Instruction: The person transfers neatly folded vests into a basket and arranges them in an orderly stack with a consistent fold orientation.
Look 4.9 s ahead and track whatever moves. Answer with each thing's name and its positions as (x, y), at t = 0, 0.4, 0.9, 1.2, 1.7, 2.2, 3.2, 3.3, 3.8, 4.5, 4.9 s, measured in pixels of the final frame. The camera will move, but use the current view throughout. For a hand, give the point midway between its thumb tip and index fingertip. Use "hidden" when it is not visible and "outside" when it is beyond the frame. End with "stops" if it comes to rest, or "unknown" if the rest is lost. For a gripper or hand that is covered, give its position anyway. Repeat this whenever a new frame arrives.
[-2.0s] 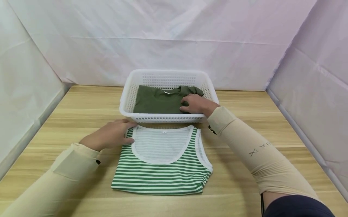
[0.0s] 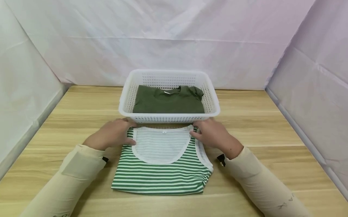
left hand: (137, 135) (136, 138) (136, 138) (136, 139) (135, 145) (141, 134) (136, 151) (137, 152) (138, 152) stops
right hand: (193, 133) (191, 135) (191, 135) (191, 136) (191, 140) (188, 133) (184, 137) (184, 136) (181, 138) (183, 141) (181, 144)

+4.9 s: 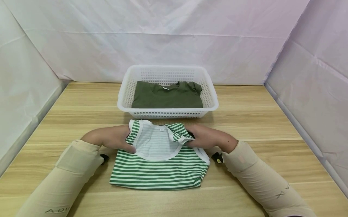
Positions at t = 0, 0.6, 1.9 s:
green and white striped vest: (160, 159) (160, 159) (161, 150)
right hand: (179, 139) (180, 142) (183, 128)

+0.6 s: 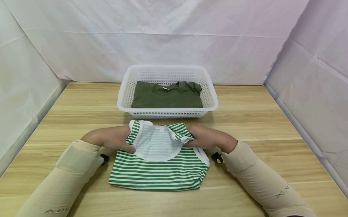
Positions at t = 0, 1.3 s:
green and white striped vest: (160, 159) (161, 150)
left hand: (138, 147) (137, 140)
right hand: (180, 142) (183, 128)

